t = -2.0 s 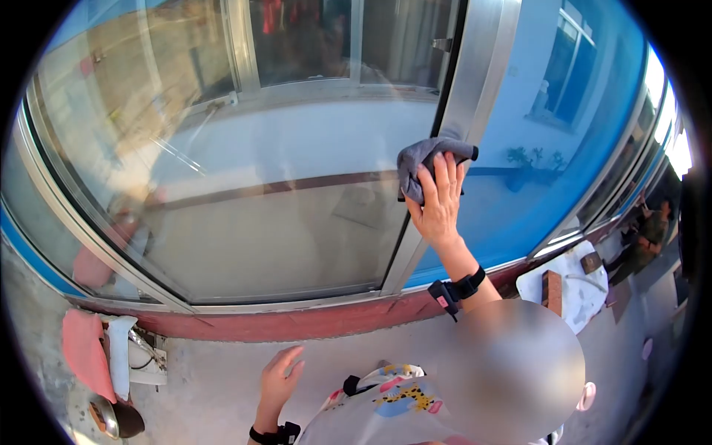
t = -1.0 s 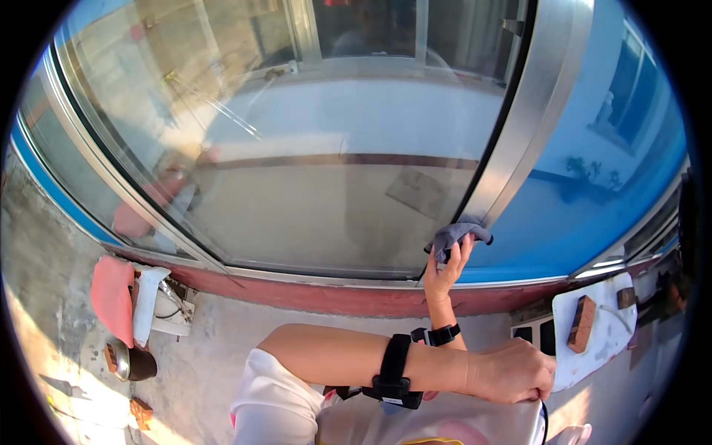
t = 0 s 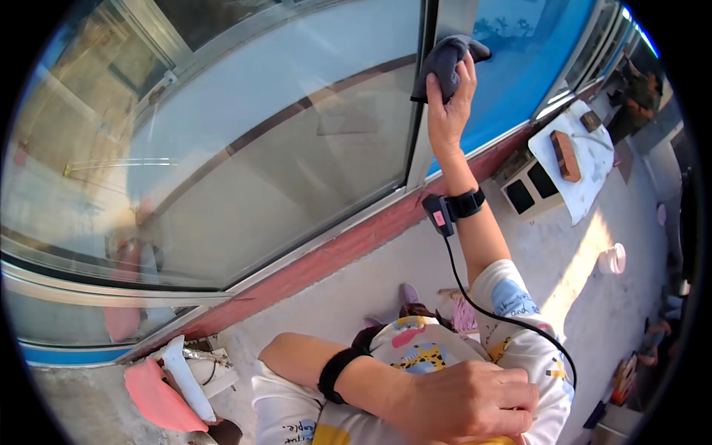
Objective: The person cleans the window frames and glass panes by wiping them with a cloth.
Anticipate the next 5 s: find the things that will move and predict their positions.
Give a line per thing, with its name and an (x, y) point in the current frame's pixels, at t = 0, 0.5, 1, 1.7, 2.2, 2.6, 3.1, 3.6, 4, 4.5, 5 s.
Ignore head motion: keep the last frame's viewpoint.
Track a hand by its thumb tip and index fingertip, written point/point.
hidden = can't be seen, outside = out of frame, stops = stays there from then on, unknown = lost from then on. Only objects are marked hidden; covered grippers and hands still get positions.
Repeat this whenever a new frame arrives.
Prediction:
gray cleaning cloth with pink underside: (447, 65) (438, 90) (405, 176) (408, 175) (407, 175) (409, 171) (409, 166) (412, 173) (415, 170) (407, 168) (414, 171)
left hand: (502, 434)/(517, 422) (465, 246)/(465, 238) (372, 267)/(371, 263) (377, 274)/(375, 267) (387, 262)/(386, 256) (374, 238)/(375, 233) (376, 218)/(379, 213) (379, 219)/(381, 215) (374, 222)/(376, 219) (379, 220)/(381, 216) (377, 228)/(380, 223)
right hand: (413, 81)/(439, 63) (408, 111)/(430, 89) (410, 169)/(414, 173) (409, 169)/(415, 170) (407, 174)/(410, 169) (408, 174)/(412, 165) (414, 170)/(416, 162) stops

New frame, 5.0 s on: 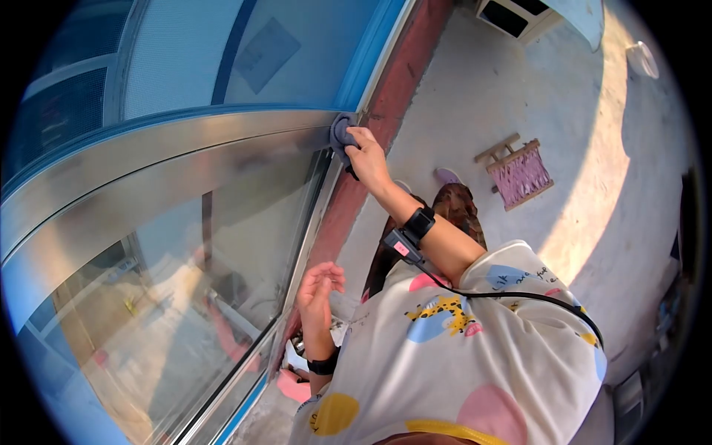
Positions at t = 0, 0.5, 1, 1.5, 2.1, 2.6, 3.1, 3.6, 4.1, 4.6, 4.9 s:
gray cleaning cloth with pink underside: (344, 140) (349, 134) (371, 120) (348, 143) (351, 140) (351, 141) (352, 142) (350, 140) (351, 140) (357, 139) (354, 146)
right hand: (348, 147)/(343, 127) (358, 140)/(354, 123) (366, 122)/(369, 115) (346, 120)/(348, 115) (340, 120)/(343, 120) (340, 120)/(344, 120) (339, 120)/(344, 119) (336, 121)/(343, 122) (338, 122)/(343, 120) (345, 125)/(349, 126) (355, 117)/(359, 117)

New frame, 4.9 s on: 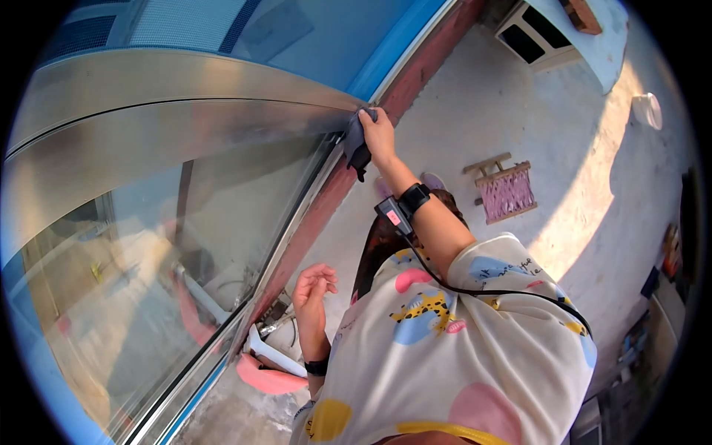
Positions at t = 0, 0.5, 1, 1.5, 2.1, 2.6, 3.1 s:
gray cleaning cloth with pink underside: (358, 141) (349, 129) (344, 154) (345, 154) (347, 145) (145, 117) hidden
right hand: (365, 112)/(368, 113) (358, 104)/(363, 102) (340, 134)/(344, 134) (347, 129)/(346, 131) (340, 120)/(343, 120) (186, 168)/(147, 195) unknown

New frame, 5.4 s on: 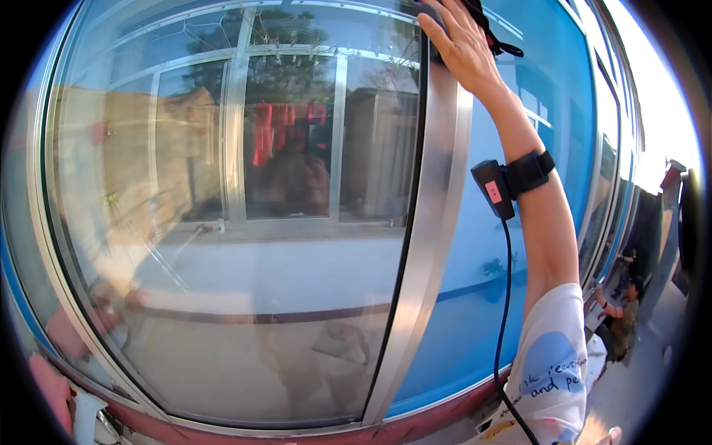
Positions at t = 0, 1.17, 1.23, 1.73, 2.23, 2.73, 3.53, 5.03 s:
gray cleaning cloth with pink underside: (467, 20) hidden hidden (346, 370) (324, 367) (298, 362) (212, 281) outside

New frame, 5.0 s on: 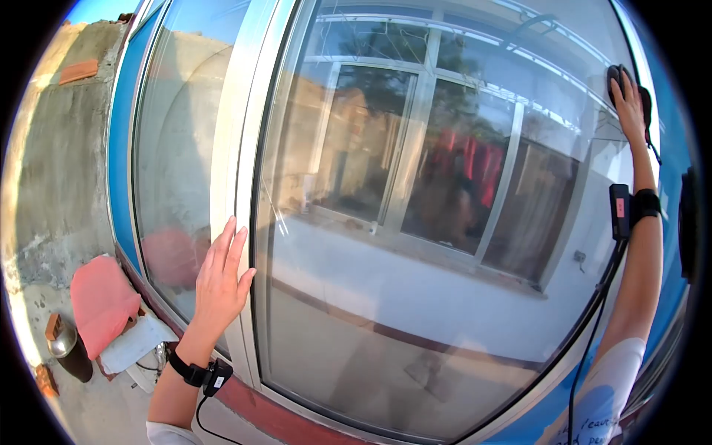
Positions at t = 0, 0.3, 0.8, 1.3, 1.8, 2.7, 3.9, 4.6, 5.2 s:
gray cleaning cloth with pink underside: (627, 96) (642, 128) (557, 39) outside (602, 48) (629, 79) (309, 294) (380, 99) (397, 204)
left hand: (255, 268)/(248, 226) (257, 220)/(249, 177) (255, 223)/(249, 183) (251, 223)/(246, 185) (246, 214)/(241, 178) (245, 215)/(241, 180) (250, 219)/(253, 191) (260, 309)/(269, 297) (298, 314)/(313, 309)
right hand: (618, 92)/(622, 75) (630, 104)/(647, 112) outside (308, 4)/outside (558, 13)/outside (607, 40)/(625, 50) (320, 322)/(292, 310) (352, 147)/(345, 109) (406, 215)/(388, 168)

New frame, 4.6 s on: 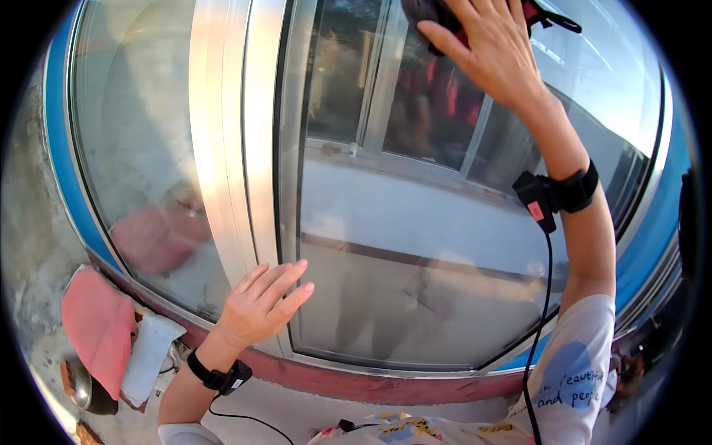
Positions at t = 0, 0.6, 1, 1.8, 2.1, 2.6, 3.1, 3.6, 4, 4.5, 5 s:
gray cleaning cloth with pink underside: (467, 17) (480, 151) (535, 80) (544, 237) (604, 42) (489, 309) (640, 117) (544, 296) (644, 138) (552, 291) (652, 167)
left hand: (294, 295)/(313, 284) (350, 291)/(380, 287) (519, 238)/(562, 223) (544, 216)/(570, 186) (601, 61)/(611, 35) (485, 321)/(506, 311) (633, 136)/(649, 121) (536, 307)/(555, 298) (651, 154)/(663, 136) (541, 315)/(559, 303) (658, 172)/(668, 147)
right hand: (413, 71)/(408, 18) (484, 162)/(472, 105) (519, 98)/(533, 40) (606, 351)/(605, 358) unknown

